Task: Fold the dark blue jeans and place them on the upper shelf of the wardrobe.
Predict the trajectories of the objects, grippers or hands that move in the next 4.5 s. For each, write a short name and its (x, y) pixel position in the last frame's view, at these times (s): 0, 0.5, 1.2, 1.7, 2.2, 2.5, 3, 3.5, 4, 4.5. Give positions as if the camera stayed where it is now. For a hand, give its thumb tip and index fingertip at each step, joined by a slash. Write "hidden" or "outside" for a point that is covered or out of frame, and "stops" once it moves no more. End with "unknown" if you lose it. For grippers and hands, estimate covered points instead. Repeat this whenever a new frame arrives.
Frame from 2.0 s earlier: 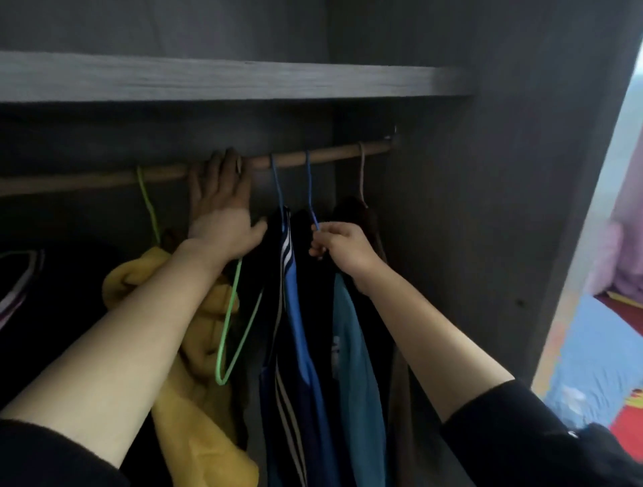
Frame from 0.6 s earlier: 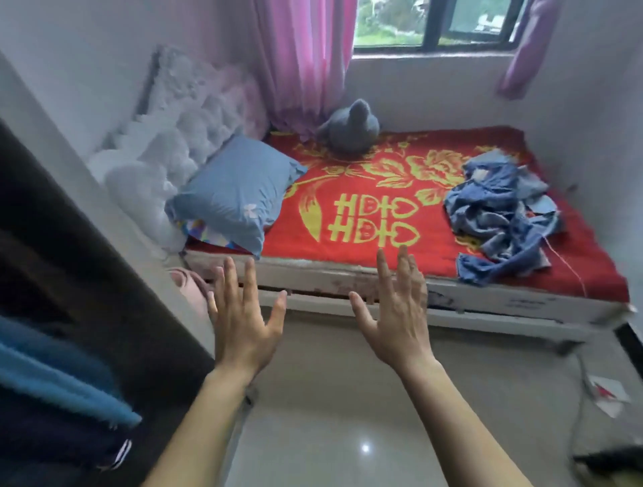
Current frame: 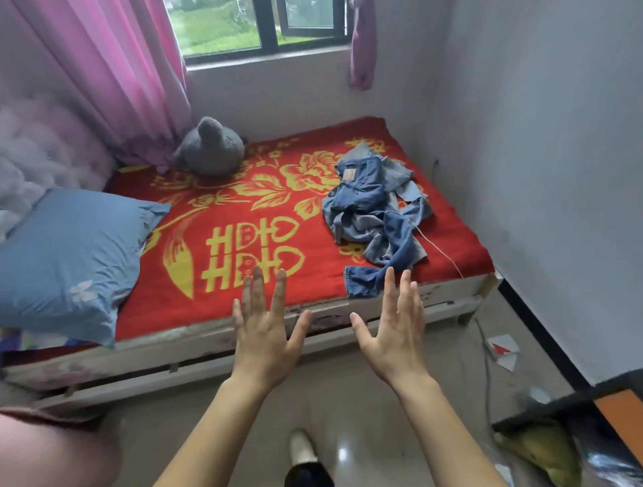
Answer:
dark blue jeans: (364, 191) (364, 191) (364, 191) (361, 197) (354, 204) (337, 225) (268, 192) (232, 171) (252, 180) (260, 196)
left hand: (307, 314)/(279, 269) (294, 209)/(276, 186) (341, 193)/(333, 195) (351, 198)/(349, 204) (333, 214)/(337, 211) (317, 227)/(314, 226) (240, 120)/(245, 120) (187, 82)/(190, 83) (190, 149)/(192, 137) (233, 119)/(237, 109)
right hand: (353, 316)/(394, 268) (351, 221)/(374, 187) (376, 204)/(383, 196) (371, 233)/(371, 225) (367, 186)/(375, 184) (345, 218)/(343, 208) (286, 162)/(292, 155) (235, 152)/(230, 157) (293, 119)/(300, 109) (280, 189)/(272, 171)

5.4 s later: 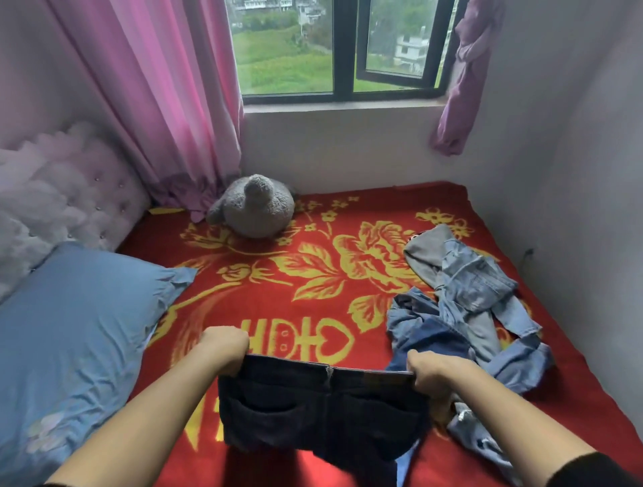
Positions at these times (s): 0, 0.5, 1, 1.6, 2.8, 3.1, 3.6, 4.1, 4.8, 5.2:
dark blue jeans: (327, 417) (292, 157) (284, 134) (319, 373) (321, 404) (322, 405) (321, 396) (338, 402) (295, 385) (283, 376)
left hand: (228, 358)/(232, 356) (183, 88)/(201, 75) (183, 108)/(208, 91) (251, 437)/(261, 428) outside outside/(303, 484) (305, 421)/(308, 419) (340, 430)/(341, 395) (273, 429)/(276, 434) (262, 459)/(259, 461)
right hand: (426, 381)/(420, 379) (385, 76)/(374, 54) (420, 89)/(405, 58) (401, 443)/(386, 424) outside (370, 485)/(373, 480) (366, 399)/(366, 396) (392, 380)/(397, 377) (284, 361)/(286, 354) (298, 396)/(298, 387)

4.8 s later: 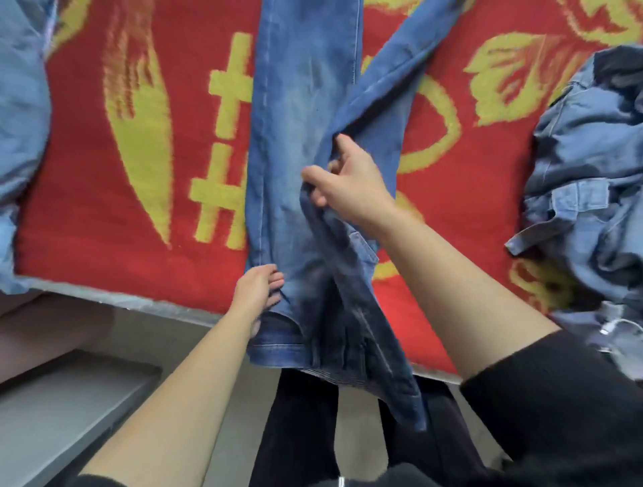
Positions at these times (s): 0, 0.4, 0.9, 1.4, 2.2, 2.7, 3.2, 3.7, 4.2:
dark blue jeans: (321, 216) (302, 185) (303, 166) (325, 130) (311, 92) (306, 102) (304, 115) (300, 88) (311, 108)
left hand: (277, 264)/(281, 270) (258, 296)/(254, 293) (268, 206)/(248, 193) (301, 127)/(279, 62) (296, 96)/(280, 66) (270, 84)/(274, 69) (241, 30)/outside stops
right hand: (306, 174)/(312, 160) (324, 228)/(326, 209) (333, 184)/(337, 152) (370, 25)/(376, 38) outside (340, 28)/outside (307, 73)/(308, 47) (268, 3)/outside (261, 169)/(277, 165)

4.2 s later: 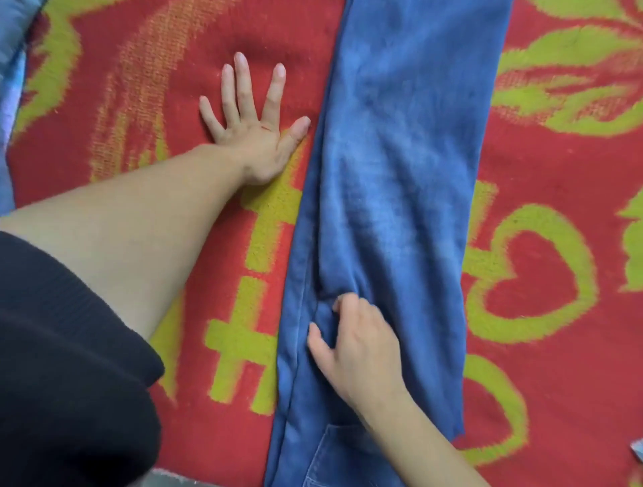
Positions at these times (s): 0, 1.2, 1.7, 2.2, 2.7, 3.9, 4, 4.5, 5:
dark blue jeans: (392, 241) (375, 326) outside outside outside (390, 468) (390, 482) outside (402, 388)
left hand: (305, 118)/(276, 67) outside/(290, 485) outside outside outside outside outside outside (360, 453)/(309, 382)
right hand: (317, 327)/(339, 320) outside outside outside outside outside outside outside (456, 443)/(499, 385)

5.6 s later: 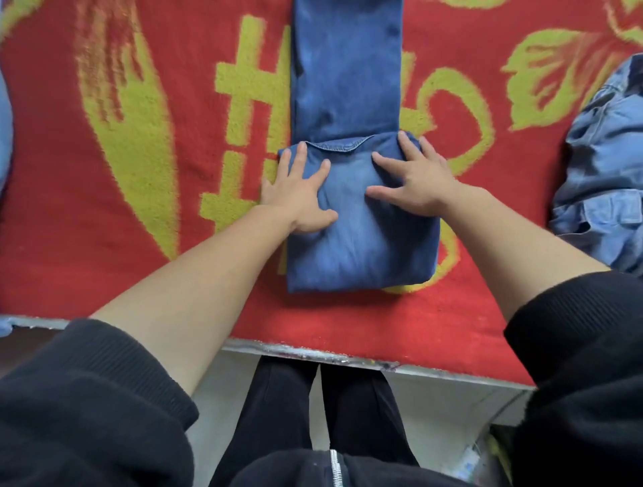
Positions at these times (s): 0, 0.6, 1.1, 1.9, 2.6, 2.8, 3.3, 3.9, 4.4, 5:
dark blue jeans: (354, 191) hidden hidden (367, 225) (378, 277) (372, 291) (378, 253) hidden hidden hidden

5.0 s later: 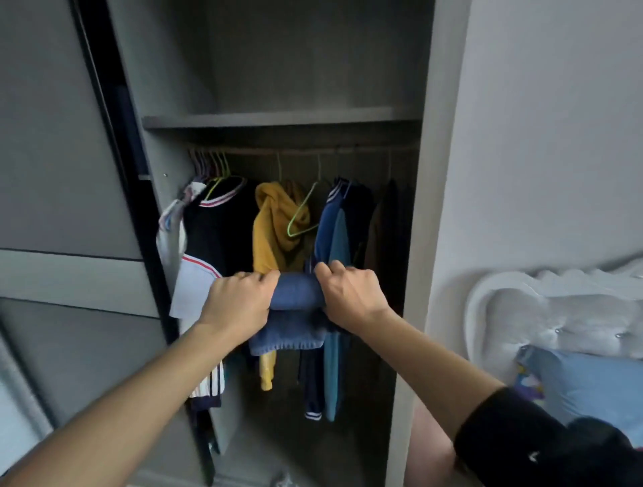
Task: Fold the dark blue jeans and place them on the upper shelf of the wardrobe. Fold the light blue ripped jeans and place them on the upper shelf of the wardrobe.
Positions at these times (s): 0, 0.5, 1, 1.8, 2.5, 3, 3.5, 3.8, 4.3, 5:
dark blue jeans: (294, 306) (239, 57) (277, 33) (308, 93) (347, 95) (336, 92) (311, 91) hidden hidden hidden
left hand: (246, 320)/(262, 293) (206, 67)/(195, 10) (242, 38)/(249, 2) (295, 110)/(303, 84) (299, 104)/(295, 108) (293, 106)/(292, 108) (265, 145)/(265, 135) (254, 281)/(255, 269) (345, 389)/(346, 356) unknown
right hand: (334, 303)/(329, 281) (279, 44)/(265, 5) (306, 29)/(299, 2) (317, 99)/(323, 87) (364, 102)/(376, 87) (340, 104)/(354, 102) (318, 153)/(335, 133) (298, 294)/(320, 280) (378, 431)/(417, 409) unknown

